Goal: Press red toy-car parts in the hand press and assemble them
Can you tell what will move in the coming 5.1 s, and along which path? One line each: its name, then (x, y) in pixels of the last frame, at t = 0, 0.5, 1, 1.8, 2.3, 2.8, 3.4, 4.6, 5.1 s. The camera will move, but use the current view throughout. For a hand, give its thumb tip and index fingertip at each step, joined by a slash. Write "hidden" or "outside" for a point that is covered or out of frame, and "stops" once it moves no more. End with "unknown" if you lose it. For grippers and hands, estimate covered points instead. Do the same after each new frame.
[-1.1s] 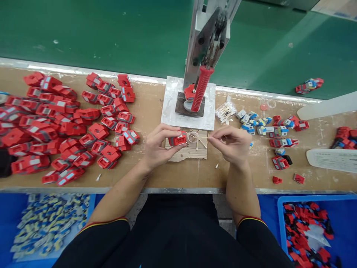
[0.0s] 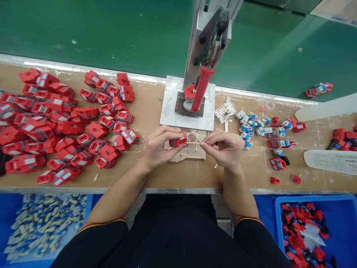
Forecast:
red toy car body: (178, 141) (174, 135) (168, 131) (178, 138) (179, 138) (177, 135) (195, 161) (184, 136) (175, 108)
white, blue and yellow toy part: hidden (240, 147) (233, 154) (202, 135) (187, 141) (180, 146) (196, 171) (185, 151) hidden
red-handled press lever: (201, 89) (201, 89) (201, 89) (201, 89) (201, 89) (201, 89) (201, 89) (201, 89) (228, 75)
left hand: (186, 144)/(183, 137) (183, 140)/(179, 128) (172, 141)/(164, 124) (174, 136)/(182, 129) (180, 136)/(181, 132) (188, 158)/(180, 135) (202, 180)/(202, 155) (185, 155)/(182, 129) (178, 119)/(180, 111)
right hand: (198, 142)/(205, 148) (199, 139)/(201, 137) (230, 157)/(224, 154) (207, 141)/(201, 128) (185, 150)/(193, 137) (182, 152)/(180, 149) (218, 157)/(190, 157) (242, 141)/(209, 129) unknown

